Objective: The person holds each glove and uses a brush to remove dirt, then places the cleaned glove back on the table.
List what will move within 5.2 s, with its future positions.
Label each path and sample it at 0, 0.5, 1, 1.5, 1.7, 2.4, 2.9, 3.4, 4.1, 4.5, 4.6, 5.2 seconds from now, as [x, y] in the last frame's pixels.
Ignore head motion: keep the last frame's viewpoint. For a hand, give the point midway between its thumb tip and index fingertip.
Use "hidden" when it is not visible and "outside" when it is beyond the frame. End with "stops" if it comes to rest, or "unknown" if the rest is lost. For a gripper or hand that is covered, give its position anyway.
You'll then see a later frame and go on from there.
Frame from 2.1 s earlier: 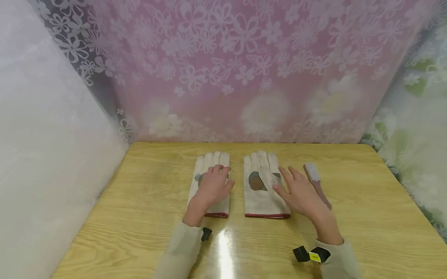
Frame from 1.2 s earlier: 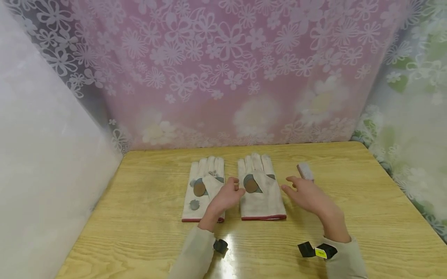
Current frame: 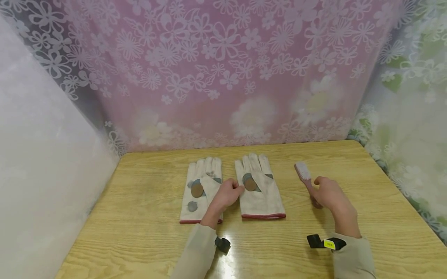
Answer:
white work glove with red cuff: [258, 188] [259, 187] [258, 188] [259, 190] [257, 187] [244, 173] [244, 174] [239, 169] [238, 169] [238, 172] [239, 174] [242, 175]
pink scrub brush: [308, 184] [308, 183] [308, 182] [308, 182] [307, 183] [304, 182] [304, 178] [301, 163] [294, 159] [294, 163] [293, 162] [264, 169]
left hand: [245, 188] [252, 188] [254, 187] [255, 185] [252, 182] [238, 170] [238, 171] [232, 167] [233, 166] [234, 165] [235, 165] [239, 165]
right hand: [315, 183] [318, 193] [317, 194] [316, 196] [316, 195] [312, 195] [312, 189] [307, 172] [295, 161] [294, 163] [292, 160] [270, 170]

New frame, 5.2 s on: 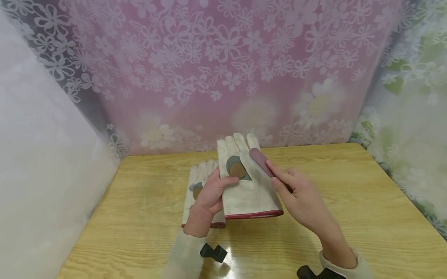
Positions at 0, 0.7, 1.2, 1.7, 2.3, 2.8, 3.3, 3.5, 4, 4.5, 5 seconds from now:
pink scrub brush: [269, 170] [256, 178] [257, 178] [264, 171] [254, 182] [252, 178] [253, 177] [253, 176] [258, 173] [266, 174] [252, 178]
left hand: [242, 167] [250, 170] [253, 172] [248, 171] [242, 171] [248, 171] [252, 170] [252, 171] [247, 167] stops
right hand: [274, 172] [260, 183] [258, 181] [266, 173] [258, 187] [255, 183] [256, 180] [255, 180] [262, 174] [271, 168] [256, 179]

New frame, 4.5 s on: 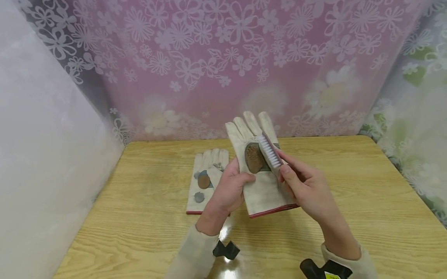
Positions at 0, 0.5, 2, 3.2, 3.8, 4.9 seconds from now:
white work glove with red cuff: [261, 164] [257, 164] [250, 160] [257, 165] [249, 164] [257, 167]
pink scrub brush: [277, 164] [262, 168] [266, 172] [268, 169] [261, 171] [265, 167]
left hand: [257, 160] [257, 159] [249, 155] [257, 160] [248, 157] [253, 159]
right hand: [283, 159] [265, 169] [269, 173] [271, 170] [265, 175] [268, 169]

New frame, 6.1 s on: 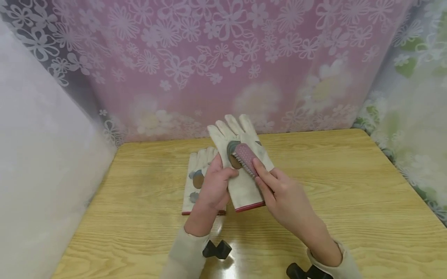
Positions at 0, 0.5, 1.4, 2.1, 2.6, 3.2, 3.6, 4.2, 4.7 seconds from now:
white work glove with red cuff: [242, 162] [257, 170] [255, 165] [266, 178] [258, 170] [255, 170] [245, 162] [246, 167] [241, 166]
pink scrub brush: [255, 169] [264, 160] [260, 164] [266, 163] [274, 169] [258, 170] stops
left hand: [244, 158] [257, 163] [255, 161] [262, 169] [253, 163] [249, 161] [239, 155] [241, 157] [236, 155]
right hand: [260, 170] [269, 162] [263, 166] [268, 167] [277, 169] [262, 169] stops

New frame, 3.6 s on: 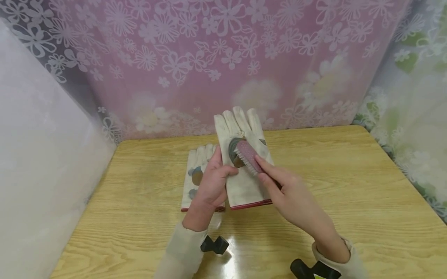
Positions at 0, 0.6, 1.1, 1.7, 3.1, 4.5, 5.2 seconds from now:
white work glove with red cuff: [244, 159] [244, 163] [240, 162] [238, 162] [245, 163] [251, 166] [235, 157]
pink scrub brush: [257, 166] [258, 168] [255, 167] [253, 174] [262, 161] [265, 164] [252, 174]
left hand: [238, 152] [240, 154] [234, 152] [231, 152] [237, 155] [244, 158] [233, 151]
right hand: [261, 168] [260, 169] [258, 167] [257, 175] [262, 164] [265, 168] [255, 175]

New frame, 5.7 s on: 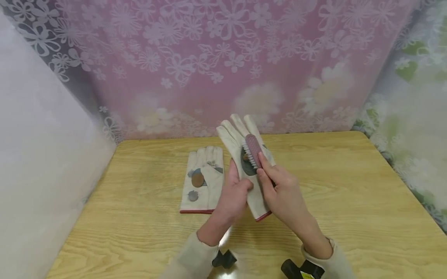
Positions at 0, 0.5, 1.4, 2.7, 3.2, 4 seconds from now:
white work glove with red cuff: [251, 165] [238, 158] [248, 164] [245, 173] [255, 177] [244, 174]
pink scrub brush: [261, 162] [255, 168] [263, 168] [265, 174] [263, 172] [250, 170]
left hand: [250, 161] [237, 154] [245, 159] [240, 162] [250, 168] [241, 165]
right hand: [262, 165] [258, 171] [266, 172] [269, 180] [265, 176] [253, 173]

